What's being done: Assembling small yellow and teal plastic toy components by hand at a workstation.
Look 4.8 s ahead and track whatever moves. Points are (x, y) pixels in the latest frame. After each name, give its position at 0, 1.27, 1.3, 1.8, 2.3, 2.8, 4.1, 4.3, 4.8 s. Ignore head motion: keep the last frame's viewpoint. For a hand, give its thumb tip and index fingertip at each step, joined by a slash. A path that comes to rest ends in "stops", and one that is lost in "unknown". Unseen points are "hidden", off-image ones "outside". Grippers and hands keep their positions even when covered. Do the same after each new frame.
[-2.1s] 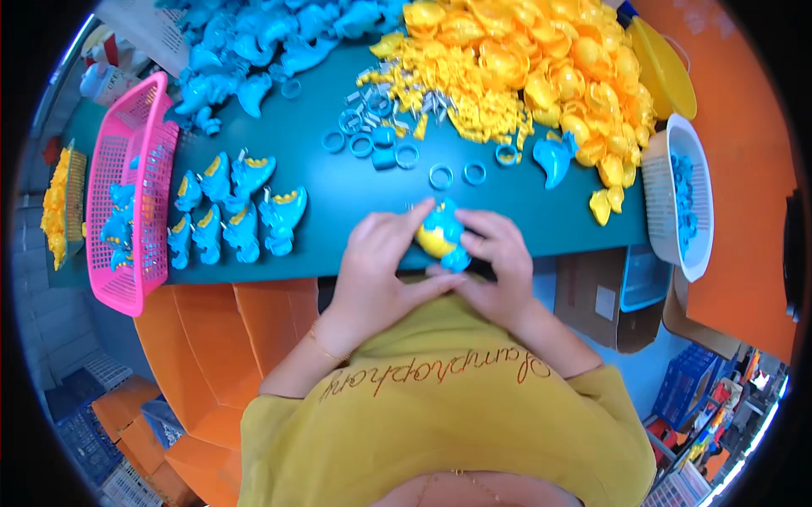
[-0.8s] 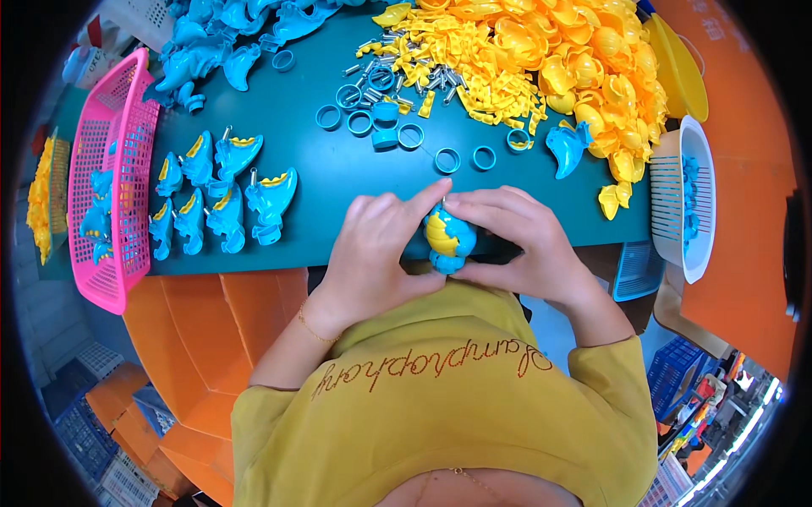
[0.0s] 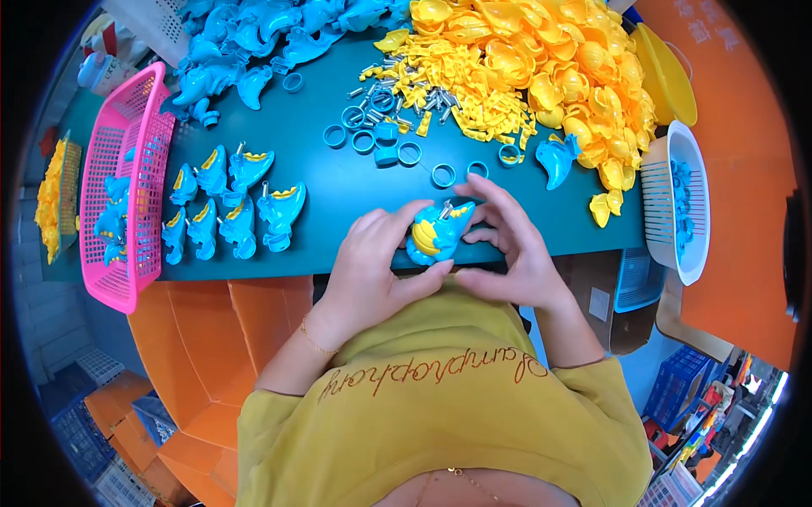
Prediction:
teal toy body half with yellow spikes: (440, 233) (444, 239) (446, 240) (460, 237) (439, 247) (437, 254) (432, 234) (428, 233) (437, 227)
plain teal toy body half: (450, 231) (455, 229) (457, 230) (474, 229) (454, 243) (452, 250) (497, 212) stops
yellow ribbed belly shell: (425, 237) (441, 239) (444, 240) (460, 236) (440, 242) (434, 248) (418, 239) (415, 238) (516, 162)
left hand: (441, 268)/(432, 206) (451, 265)/(442, 200) (451, 264)/(446, 200) (467, 263)/(458, 206) (442, 283)/(451, 197) (435, 278)/(443, 196) (429, 276)/(425, 192) (430, 274)/(419, 192) (450, 263)/(428, 188)
right hand: (451, 273)/(455, 194) (453, 251)/(442, 213) (456, 251)/(445, 213) (478, 234)/(462, 206) (461, 240)/(459, 205) (461, 281)/(429, 220) (504, 251)/(499, 210) (468, 256)/(474, 222) (515, 185)/(505, 188)

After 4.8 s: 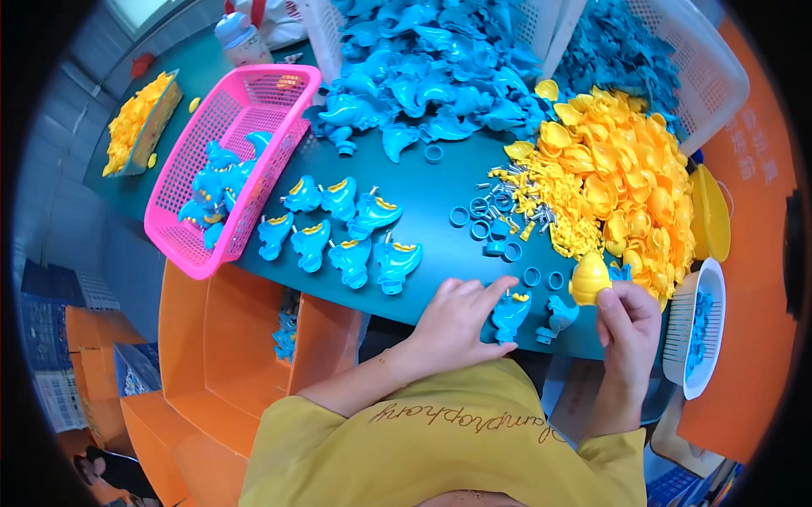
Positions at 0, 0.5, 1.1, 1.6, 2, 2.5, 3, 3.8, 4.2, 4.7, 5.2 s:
yellow ribbed belly shell: (590, 279) (297, 41) hidden hidden hidden hidden hidden hidden hidden hidden hidden
yellow ribbed belly shell: hidden hidden hidden (615, 232) (581, 278) (513, 344) (515, 316) (508, 309) stops
right hand: (585, 295)/(577, 296) (291, 34)/(298, 40) (564, 125)/(549, 120) (610, 229)/(615, 221) (584, 300)/(592, 294) (517, 356)/(509, 337) (518, 333)/(517, 313) (512, 323)/(512, 297) (513, 322)/(518, 299) (514, 320)/(518, 298) (509, 317)/(516, 300)

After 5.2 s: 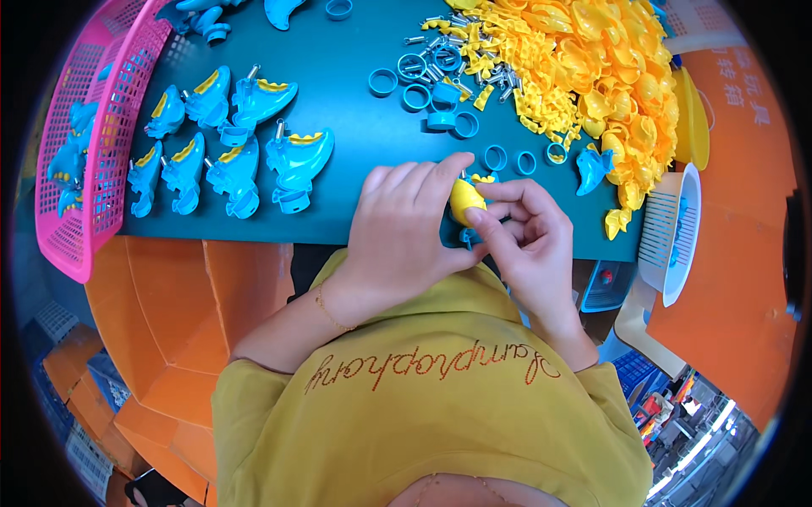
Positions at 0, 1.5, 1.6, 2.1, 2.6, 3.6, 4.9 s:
teal toy body half with yellow spikes: (472, 213) (470, 207) (469, 208) (459, 215) (460, 211) (462, 225) (441, 217)
plain teal toy body half: hidden (518, 211) (518, 211) (465, 209) (467, 205) (464, 211) (433, 199)
yellow ribbed belly shell: (466, 202) (453, 206) (452, 207) (451, 209) (452, 204) hidden (436, 207)
teal plastic ring: (527, 162) (527, 162) (527, 162) (527, 162) (527, 162) (527, 162) (498, 231)
left hand: (473, 238)/(470, 158) (455, 252)/(473, 160) (452, 253)/(475, 162) (447, 250)/(476, 161) (462, 248)/(468, 156) (448, 246)/(457, 211) (468, 238)/(447, 172)
right hand: (469, 216)/(476, 192) (512, 257)/(528, 196) (512, 255)/(529, 196) (470, 259)/(479, 198) (456, 251)/(478, 192) (466, 249)/(480, 199) (483, 249)/(498, 209)

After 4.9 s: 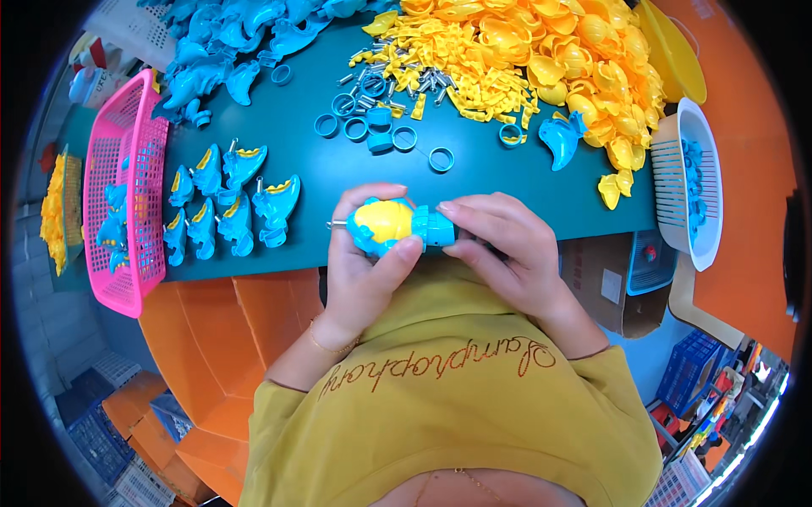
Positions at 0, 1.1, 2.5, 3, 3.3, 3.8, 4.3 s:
teal toy body half with yellow spikes: (387, 228) (111, 245) (119, 263) stops
plain teal toy body half: (390, 213) (113, 239) hidden hidden hidden hidden hidden
yellow ribbed belly shell: (384, 221) (110, 237) hidden hidden hidden hidden hidden
teal toy body half with yellow spikes: (275, 207) (275, 207) (408, 212) (419, 226) (422, 219) stops
yellow ribbed belly shell: hidden hidden (521, 207) (428, 222) (425, 222) (420, 223) (410, 230)
left hand: (418, 241)/(392, 187) (129, 230)/(95, 217) (424, 253)/(397, 178) (436, 260)/(416, 193) (435, 256)/(417, 189) (435, 254)/(415, 187) (430, 259)/(415, 195)
right hand: (446, 250)/(437, 208) (574, 159)/(576, 146) (519, 214)/(509, 193) (431, 239)/(424, 206) (426, 243)/(423, 209) (422, 242)/(418, 211) (427, 255)/(419, 218)

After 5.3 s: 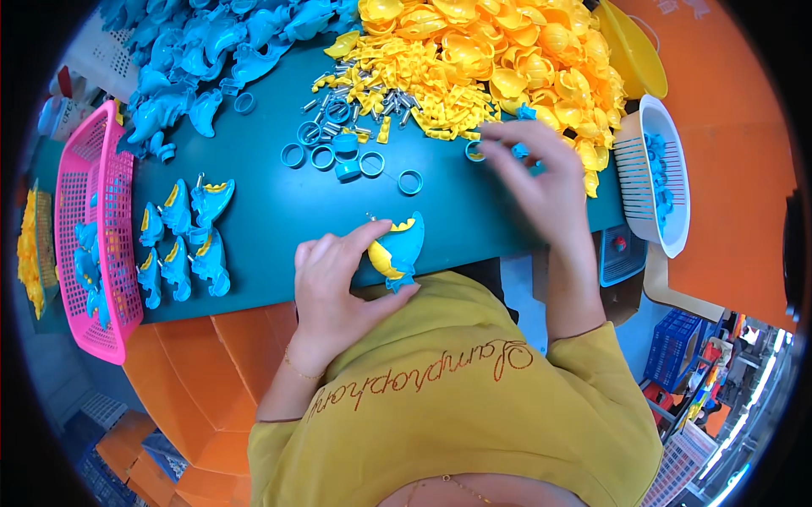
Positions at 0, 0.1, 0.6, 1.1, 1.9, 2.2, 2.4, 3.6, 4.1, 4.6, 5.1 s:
teal toy body half with yellow spikes: (401, 248) (401, 247) (400, 247) (399, 246) (401, 243) (403, 245) (400, 252) (419, 253) (396, 268) (399, 270) (391, 261)
yellow ribbed belly shell: (382, 260) (383, 259) (383, 256) (382, 256) (384, 252) (388, 252) (388, 252) (418, 247) (415, 251) (413, 254) (411, 258)
plain teal toy body half: (527, 142) (527, 142) (527, 142) (526, 141) (489, 205) (451, 238) (407, 246) (420, 236) (395, 254) (396, 259) (391, 247)
left hand: (404, 288)/(388, 228) (405, 287)/(388, 227) (408, 285)/(386, 223) (406, 285)/(384, 223) (407, 284)/(385, 214) (408, 282)/(387, 207) (402, 285)/(387, 211) (419, 293)/(370, 210) (401, 286)/(389, 233) (404, 287)/(393, 246) (412, 282)/(388, 229)
right hand: (483, 156)/(482, 133) (511, 115)/(510, 97) (517, 76)/(517, 66) (525, 116)/(530, 86) (502, 207)/(503, 175) (452, 286)/(453, 216) (424, 295)/(408, 233) (419, 289)/(423, 215) (407, 293)/(389, 241) (407, 280)/(394, 256) (413, 257)/(401, 226)

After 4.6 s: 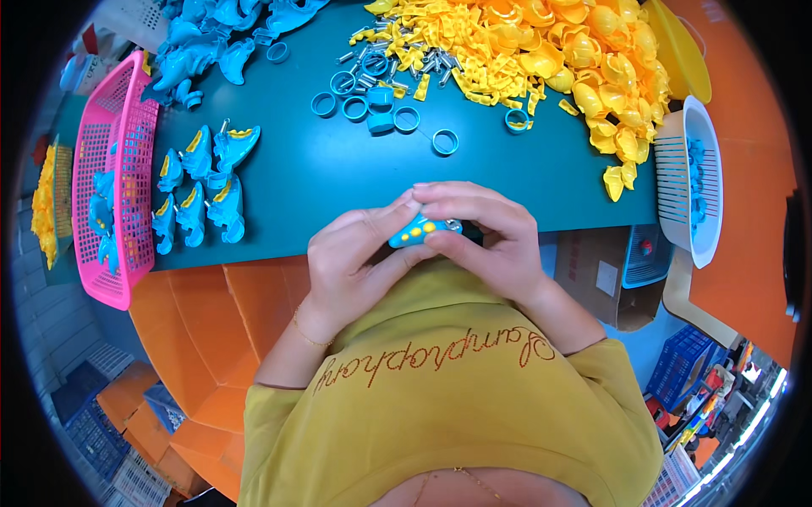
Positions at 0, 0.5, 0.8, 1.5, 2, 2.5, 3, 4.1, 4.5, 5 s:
teal toy body half with yellow spikes: (422, 232) (415, 222) (374, 214) (384, 240) (121, 226) (101, 264) (108, 253) stops
yellow ribbed belly shell: (439, 217) (436, 220) (372, 205) (384, 233) (124, 219) (99, 266) hidden hidden hidden hidden
plain teal toy body half: (421, 221) (418, 207) (377, 197) (386, 222) (125, 210) (103, 258) (108, 250) stops
teal plastic ring: (444, 142) (444, 142) (446, 149) (442, 233) (155, 177) hidden hidden hidden hidden hidden
teal toy body half with yellow spikes: (227, 209) (227, 209) (227, 209) (227, 209) (227, 209) (227, 209) (257, 204) (430, 199) stops
yellow ribbed belly shell: (614, 183) (614, 183) (614, 183) (614, 183) (614, 183) (614, 183) (598, 176) (418, 202) stops
left hand: (426, 252)/(419, 206) (435, 248)/(416, 188) (384, 221)/(377, 174) (424, 255)/(396, 194) (168, 210)/(119, 187) (103, 224)/(65, 239) (273, 235)/(256, 223) (427, 242)/(409, 171) (436, 241)/(411, 170) (435, 240)/(412, 170)
right hand: (430, 244)/(419, 216) (439, 220)/(430, 185) (442, 173)/(445, 134) (439, 258)/(442, 219) (419, 253)/(410, 216) (510, 193)/(514, 182) (590, 203)/(598, 191) (427, 217)/(421, 206) (430, 229)/(430, 219) (438, 222)/(438, 215)

